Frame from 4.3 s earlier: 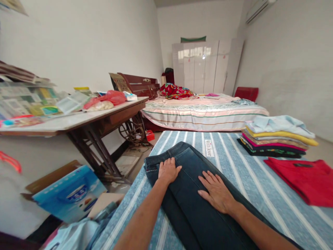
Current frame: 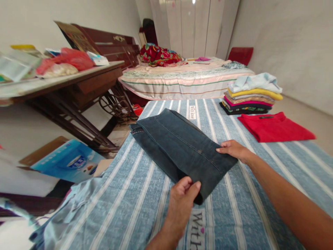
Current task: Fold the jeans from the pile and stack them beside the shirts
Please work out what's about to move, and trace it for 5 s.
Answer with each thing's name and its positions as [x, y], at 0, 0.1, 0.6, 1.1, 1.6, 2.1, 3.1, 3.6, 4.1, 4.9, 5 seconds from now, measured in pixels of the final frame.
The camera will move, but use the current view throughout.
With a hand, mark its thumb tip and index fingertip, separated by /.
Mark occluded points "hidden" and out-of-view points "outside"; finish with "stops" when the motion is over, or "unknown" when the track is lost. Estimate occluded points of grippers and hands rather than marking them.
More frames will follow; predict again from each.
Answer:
left hand: [201, 182]/[198, 192] [202, 186]/[202, 188] [205, 195]/[203, 194] [205, 195]/[201, 207] [199, 182]/[199, 181] [201, 185]/[202, 185] [201, 186]/[202, 185] [200, 188]/[201, 187] [203, 197]/[199, 198] [200, 172]/[194, 158] [202, 175]/[195, 158]
right hand: [216, 151]/[223, 153] [216, 151]/[224, 152] [216, 151]/[222, 153] [217, 150]/[218, 148] [217, 149]/[219, 150] [218, 149]/[220, 151] [204, 171]/[201, 160] [203, 188]/[198, 168] [202, 204]/[195, 176] [207, 211]/[197, 179] [211, 210]/[201, 180]

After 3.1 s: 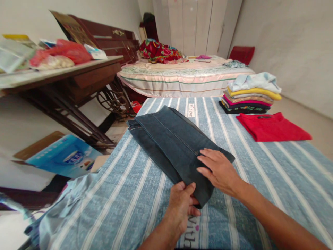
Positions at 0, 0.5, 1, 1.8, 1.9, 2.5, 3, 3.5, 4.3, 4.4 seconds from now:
left hand: [197, 183]/[198, 182] [196, 186]/[197, 185] [198, 194]/[195, 195] [196, 169]/[191, 155] [198, 172]/[192, 155] [201, 175]/[192, 156] [198, 175]/[192, 156] [194, 172]/[192, 156] unknown
right hand: [200, 168]/[198, 158] [199, 185]/[195, 166] [197, 201]/[191, 174] [202, 208]/[193, 176] [206, 207]/[197, 178] [214, 189]/[203, 181] [212, 192]/[202, 185] [213, 194]/[202, 188] stops

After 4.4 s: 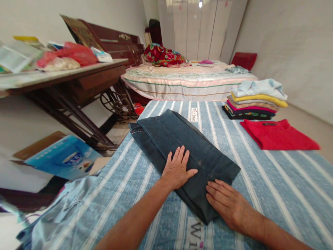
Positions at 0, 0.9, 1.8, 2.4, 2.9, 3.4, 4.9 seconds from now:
left hand: [195, 170]/[188, 152] [200, 178]/[194, 157] [214, 186]/[207, 164] unknown
right hand: [217, 205]/[205, 198] [210, 214]/[198, 203] [227, 191]/[215, 182] [228, 180]/[217, 172] [233, 173]/[221, 166] [236, 170]/[227, 165] [220, 218]/[204, 213]

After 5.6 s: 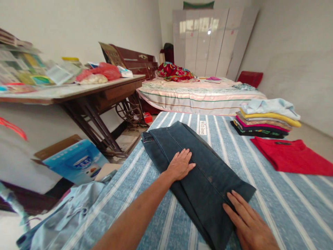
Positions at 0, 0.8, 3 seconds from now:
dark blue jeans: [195, 172] [195, 172] [169, 162]
left hand: [195, 164]/[192, 154] [195, 165]/[192, 154] [178, 166]/[189, 170]
right hand: [243, 220]/[224, 207] [239, 222]/[221, 209] [196, 150]/[196, 156]

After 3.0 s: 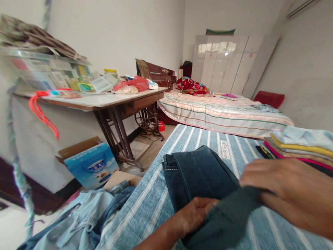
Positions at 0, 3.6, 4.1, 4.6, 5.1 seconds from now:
dark blue jeans: [208, 194] [195, 185] [197, 182] [199, 180] [200, 179]
left hand: [220, 203]/[226, 208] [189, 198]/[187, 199] [194, 199]/[192, 195] [198, 201]/[196, 196] [200, 203]/[198, 198]
right hand: [254, 191]/[254, 201] [199, 145]/[200, 143] [194, 161]/[193, 152] [192, 183]/[193, 168] unknown

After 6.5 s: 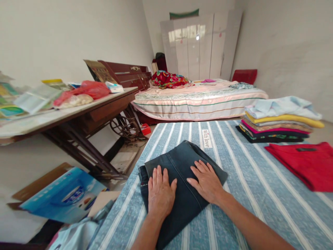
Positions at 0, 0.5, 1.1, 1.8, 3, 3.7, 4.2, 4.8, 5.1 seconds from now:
right hand: [189, 177]/[191, 167] [221, 169]/[218, 167] [221, 170]/[225, 174] [217, 171]/[220, 172] [215, 169]/[221, 174] [217, 172]/[221, 174] [217, 170]/[221, 172] stops

